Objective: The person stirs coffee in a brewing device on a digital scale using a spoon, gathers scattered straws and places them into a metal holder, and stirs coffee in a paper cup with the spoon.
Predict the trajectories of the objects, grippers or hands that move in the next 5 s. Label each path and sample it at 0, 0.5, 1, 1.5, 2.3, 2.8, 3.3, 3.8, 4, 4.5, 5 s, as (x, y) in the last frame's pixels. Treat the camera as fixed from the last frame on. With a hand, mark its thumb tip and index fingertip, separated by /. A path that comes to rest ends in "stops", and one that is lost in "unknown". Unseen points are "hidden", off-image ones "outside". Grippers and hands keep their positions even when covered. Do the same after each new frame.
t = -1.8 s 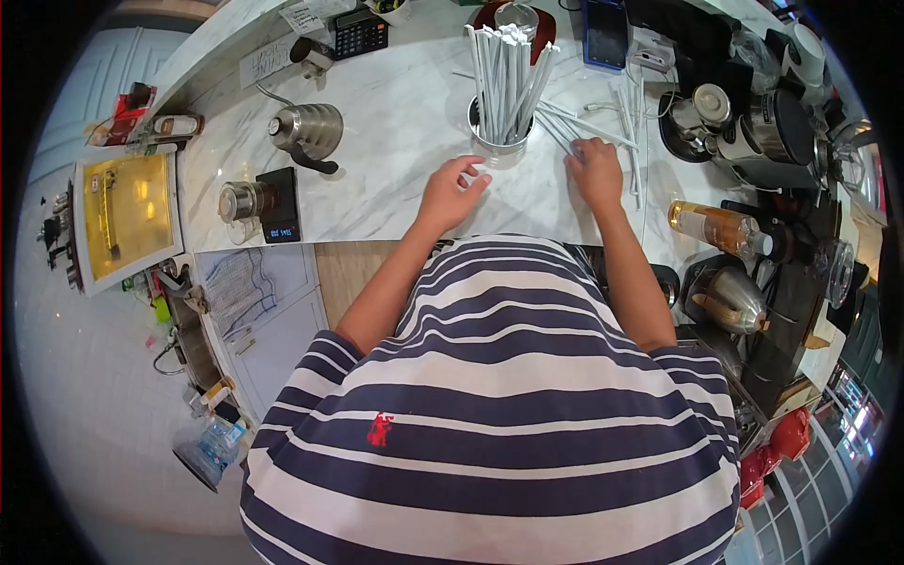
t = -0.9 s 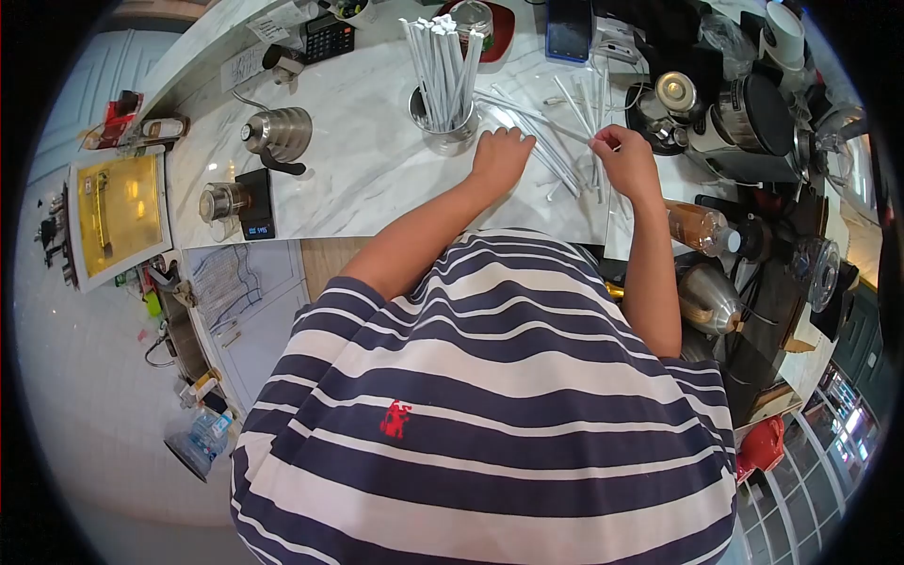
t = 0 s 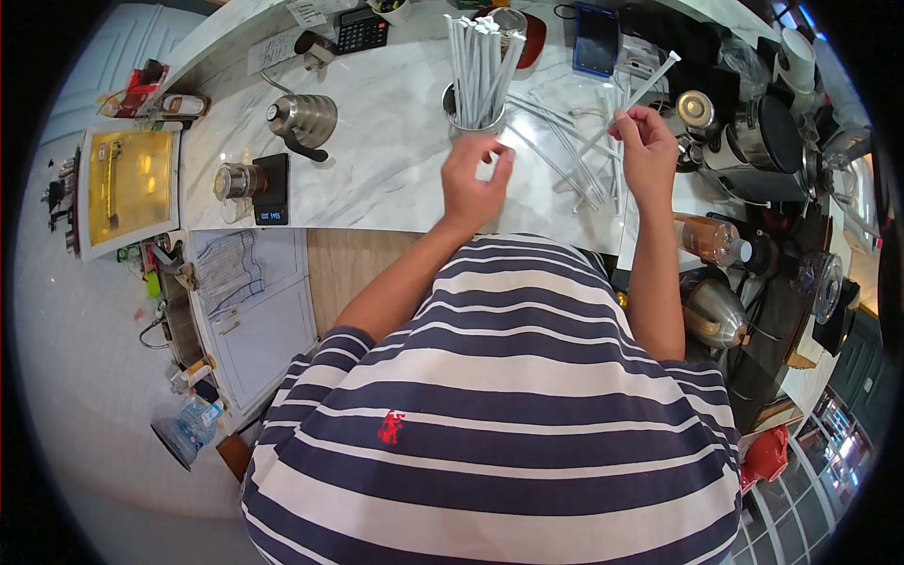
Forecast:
white paper-wrapped straw: (617, 120) (515, 69) hidden hidden hidden hidden hidden hidden hidden hidden hidden
white paper-wrapped straw: (497, 113) (449, 63) hidden hidden hidden hidden hidden hidden hidden hidden hidden
white paper-wrapped straw: hidden hidden hidden hidden (556, 146) (581, 129) (589, 86) (507, 69) hidden hidden hidden
white paper-wrapped straw: hidden hidden hidden hidden (543, 164) (543, 196) (413, 54) (438, 58) (448, 52) hidden hidden
left hand: (510, 151)/(504, 147) (455, 87)/(446, 73) (459, 84)/(450, 60) (453, 84)/(441, 57) (519, 171)/(532, 155) (518, 175)/(523, 173) (433, 88)/(434, 84) (449, 87)/(436, 68) (455, 77)/(449, 66) (460, 74)/(443, 64) (464, 84)/(454, 75)
right hand: (617, 111)/(617, 112) (500, 82)/(509, 81) (492, 77)/(513, 71) (501, 79)/(512, 66) (574, 164)/(577, 161) (593, 163)/(597, 160) (558, 98)/(571, 92) (489, 90)/(505, 84) (484, 85)/(502, 83) (484, 73)/(509, 67) (490, 75)/(502, 63)

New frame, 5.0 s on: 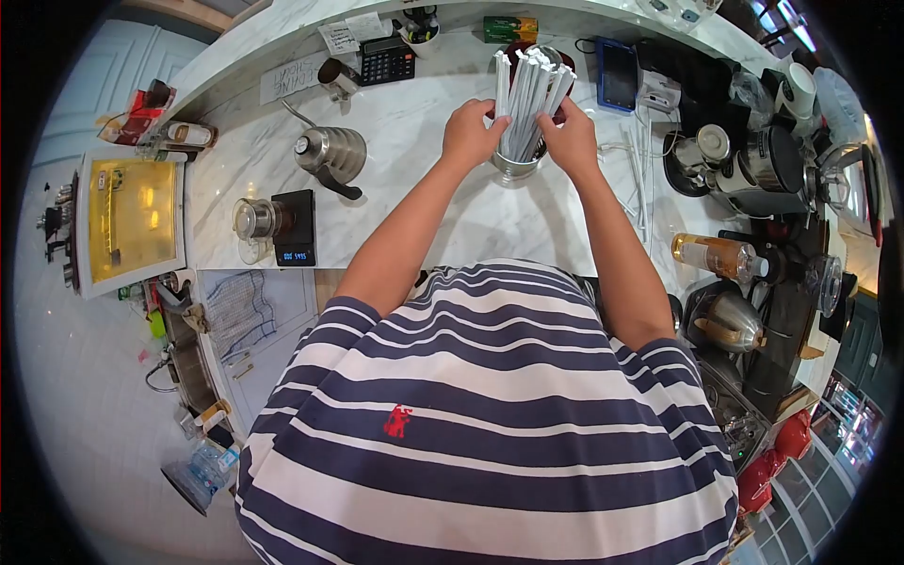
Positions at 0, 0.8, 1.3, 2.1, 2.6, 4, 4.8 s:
round metal coffee filter lid: (246, 219) (246, 219) (246, 219) (246, 219) (252, 220) (301, 219) (325, 253)
left hand: (509, 122)/(496, 112) (461, 246)/(446, 229) (428, 306)/(417, 296) (273, 318)/(268, 310) (243, 286)/(241, 279) (226, 251)/(227, 241) (246, 301)/(246, 293)
right hand: (537, 115)/(545, 102) (532, 216)/(535, 205) (481, 252)/(485, 242) (284, 278)/(292, 273) (261, 241)/(274, 242) (308, 242)/(308, 240) (340, 272)/(346, 271)

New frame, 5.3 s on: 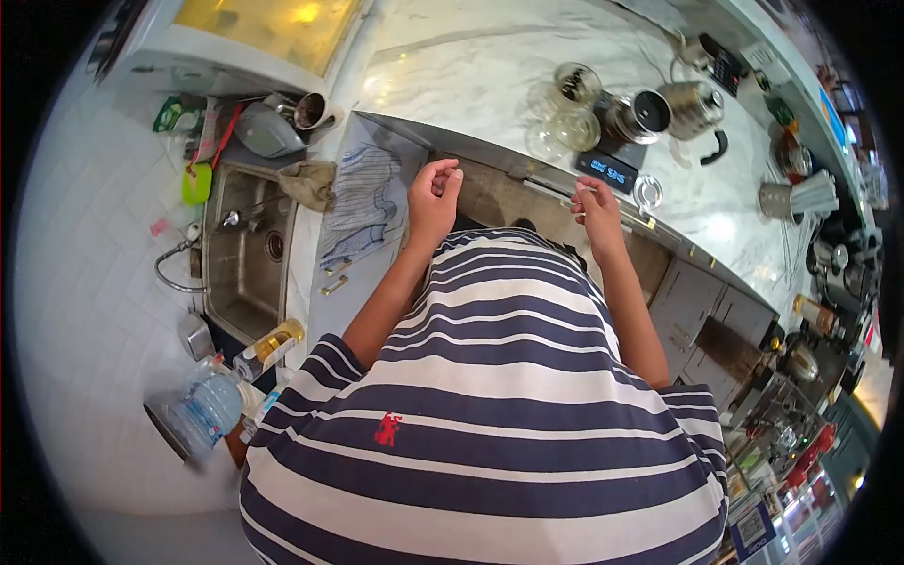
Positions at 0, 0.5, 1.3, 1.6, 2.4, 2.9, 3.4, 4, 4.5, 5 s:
long twisted metal bar spoon: hidden hidden (275, 79) (335, 83) (352, 86) (413, 74) (652, 108) (737, 167) (718, 165) (717, 166)
paper cup of coffee grounds: (314, 110) (314, 110) (314, 110) (314, 110) (316, 110) (335, 96) (503, 77) (589, 103) (595, 104) (599, 113)
left hand: (459, 174)/(456, 164) (331, 159)/(328, 152) (290, 182)/(288, 175) (292, 153)/(270, 136) (325, 123)/(300, 93) (351, 112)/(307, 70) (516, 104)/(482, 35) (603, 129)/(574, 64) (609, 130)/(585, 68) (610, 138)/(587, 75)
right hand: (577, 183)/(575, 180) (366, 99)/(371, 95) (277, 100)/(290, 97) (311, 102)/(317, 97) (328, 91)/(335, 96) (399, 70)/(393, 71) (671, 109)/(640, 97) (725, 147)/(710, 140) (709, 149)/(699, 142) (701, 145)/(695, 138)

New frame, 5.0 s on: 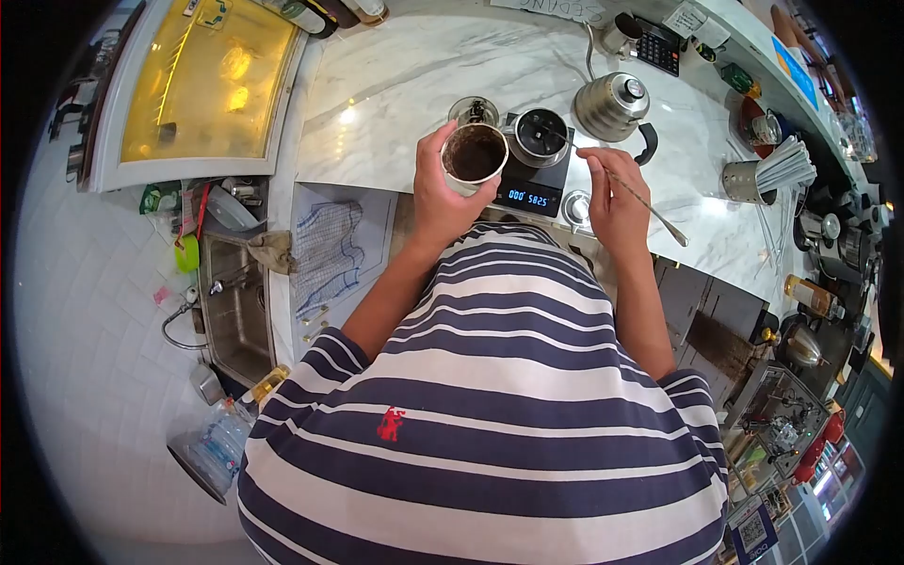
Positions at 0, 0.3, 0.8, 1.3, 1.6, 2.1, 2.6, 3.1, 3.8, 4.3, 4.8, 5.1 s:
long twisted metal bar spoon: (616, 178) (615, 184) (613, 181) (613, 180) (594, 178) (590, 173) (595, 183) (617, 194) (549, 206) (523, 216) (538, 219) (552, 213)
paper cup of coffee grounds: (475, 155) (473, 157) (474, 150) (460, 152) (437, 146) (405, 134) (391, 137) (401, 145) (416, 152) (408, 161) (428, 173) (433, 176)
left hand: (493, 178)/(448, 123) (491, 177)/(447, 125) (495, 168)/(445, 116) (483, 172)/(441, 118) (466, 167)/(427, 111) (438, 155)/(403, 102) (424, 159)/(392, 105) (428, 169)/(404, 110) (447, 178)/(402, 100) (444, 188)/(383, 115) (457, 198)/(401, 126) (460, 201)/(407, 126)
right hand: (591, 159)/(584, 153) (589, 166)/(585, 160) (585, 161)/(582, 156) (592, 158)/(590, 153) (574, 160)/(571, 156) (575, 157)/(571, 152) (579, 165)/(567, 165) (628, 190)/(611, 177) (568, 202)/(539, 187) (522, 199)/(496, 194) (535, 201)/(509, 194) (573, 207)/(542, 197)

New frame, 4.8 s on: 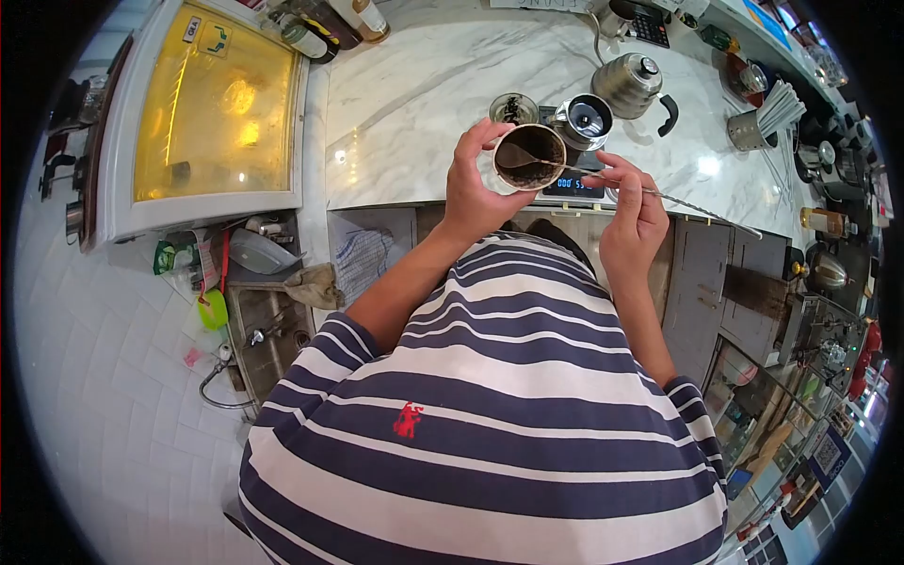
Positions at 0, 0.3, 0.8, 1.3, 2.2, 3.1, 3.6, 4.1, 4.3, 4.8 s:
long twisted metal bar spoon: (633, 189) (633, 184) (689, 162) (655, 157) (649, 150) (650, 160) (646, 151) (657, 150) (649, 151) (659, 148)
paper cup of coffee grounds: (528, 158) (534, 160) (521, 149) (499, 133) (465, 136) stops
left hand: (535, 187)/(484, 116) (538, 189)/(490, 117) (528, 179)/(479, 111) (512, 162)/(455, 96) (476, 160)/(434, 120) (474, 160)/(436, 129) unknown
right hand: (629, 173)/(599, 172) (651, 175)/(621, 171) (702, 156)/(676, 144) (643, 139)/(627, 139) (634, 135)/(625, 132) (634, 142)/(626, 142) (629, 134)/(619, 131) (646, 136)/(634, 134) (635, 135)/(624, 135) (647, 132)/(635, 129)

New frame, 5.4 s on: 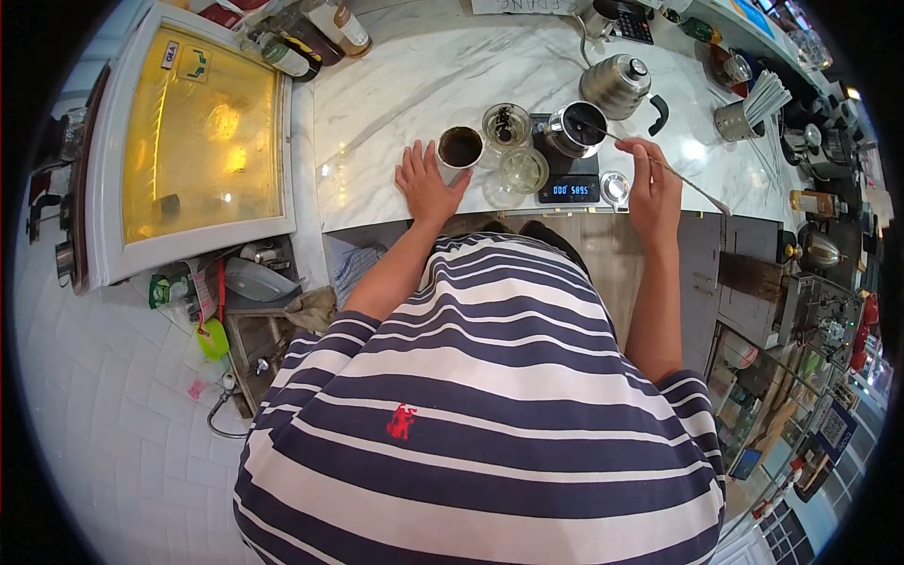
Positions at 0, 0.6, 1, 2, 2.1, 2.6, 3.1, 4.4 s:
left hand: (468, 172)/(429, 144) (467, 172)/(428, 146) (466, 173)/(431, 147) (465, 174)/(430, 163) stops

